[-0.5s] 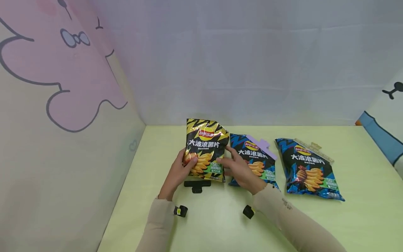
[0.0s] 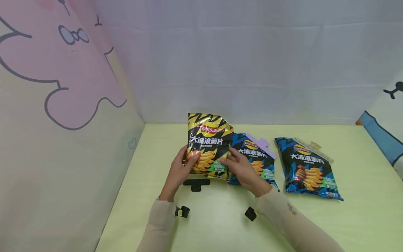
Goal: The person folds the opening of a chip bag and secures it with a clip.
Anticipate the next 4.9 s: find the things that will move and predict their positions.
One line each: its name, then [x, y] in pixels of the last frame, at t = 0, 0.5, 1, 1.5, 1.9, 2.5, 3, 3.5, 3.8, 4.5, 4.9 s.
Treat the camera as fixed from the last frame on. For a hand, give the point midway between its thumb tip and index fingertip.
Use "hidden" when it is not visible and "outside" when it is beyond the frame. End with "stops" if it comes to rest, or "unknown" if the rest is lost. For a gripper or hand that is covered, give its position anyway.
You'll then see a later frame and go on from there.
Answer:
yellow and black chip bag: [208, 146] [217, 149] [226, 153] [233, 159] [236, 166] [241, 174] [245, 181] [244, 184] stops
left hand: [193, 149] [200, 153] [208, 158] [213, 166] [216, 173] [220, 181] [225, 187] [226, 188] [227, 188] [228, 183] [228, 184]
right hand: [223, 152] [232, 153] [244, 157] [253, 163] [257, 169] [261, 176] [263, 182] [264, 183] [262, 181] [256, 185] [255, 186]

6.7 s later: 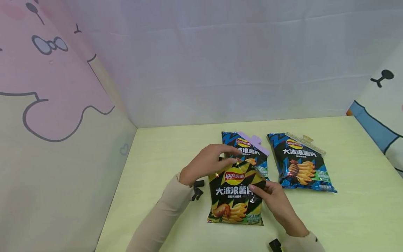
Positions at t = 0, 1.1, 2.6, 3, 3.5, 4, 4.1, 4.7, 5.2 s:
left hand: [238, 158] [237, 160] [234, 163] [232, 163] [240, 164] [239, 166] [239, 166] [216, 151] [194, 177]
right hand: [248, 185] [258, 179] [254, 177] [252, 175] stops

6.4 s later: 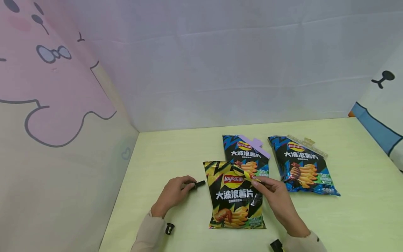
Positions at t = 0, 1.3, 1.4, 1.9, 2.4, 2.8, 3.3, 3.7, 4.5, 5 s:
black bag clip: [193, 186] [193, 164] [195, 160] [207, 152] [228, 162] [232, 165] [237, 172] [237, 158] [241, 165] [241, 168]
left hand: [194, 184] [191, 162] [192, 160] [203, 153] [224, 160] [229, 162] [236, 167] [234, 155] [238, 165] [239, 167]

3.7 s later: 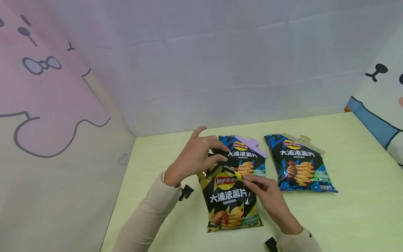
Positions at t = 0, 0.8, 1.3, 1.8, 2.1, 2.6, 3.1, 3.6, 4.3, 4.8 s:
yellow and black chip bag: [229, 197] [229, 196] [226, 197] [221, 197] [220, 196] [221, 195] [221, 195] [221, 196] [218, 196] [206, 188]
black bag clip: [225, 160] [229, 168] [230, 170] [230, 172] [230, 171] [228, 170] [228, 170] [227, 171] [224, 170] [213, 162]
left hand: [228, 157] [233, 167] [233, 168] [234, 171] [235, 171] [211, 151] [193, 174] [207, 206] [206, 206] [194, 200]
right hand: [243, 179] [242, 179] [241, 180] [240, 182] [241, 181] [241, 181] [240, 181] [240, 182] [237, 181] [226, 173]

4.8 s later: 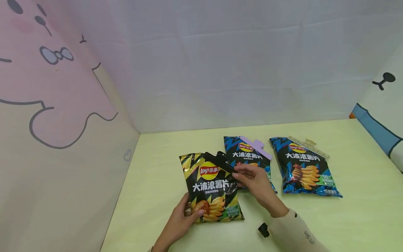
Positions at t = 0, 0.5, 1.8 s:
yellow and black chip bag: [212, 187] [198, 172] [192, 163]
black bag clip: [220, 162] [207, 147] [199, 141]
left hand: [199, 198] [184, 183] [176, 170]
right hand: [232, 173] [219, 159] [209, 152]

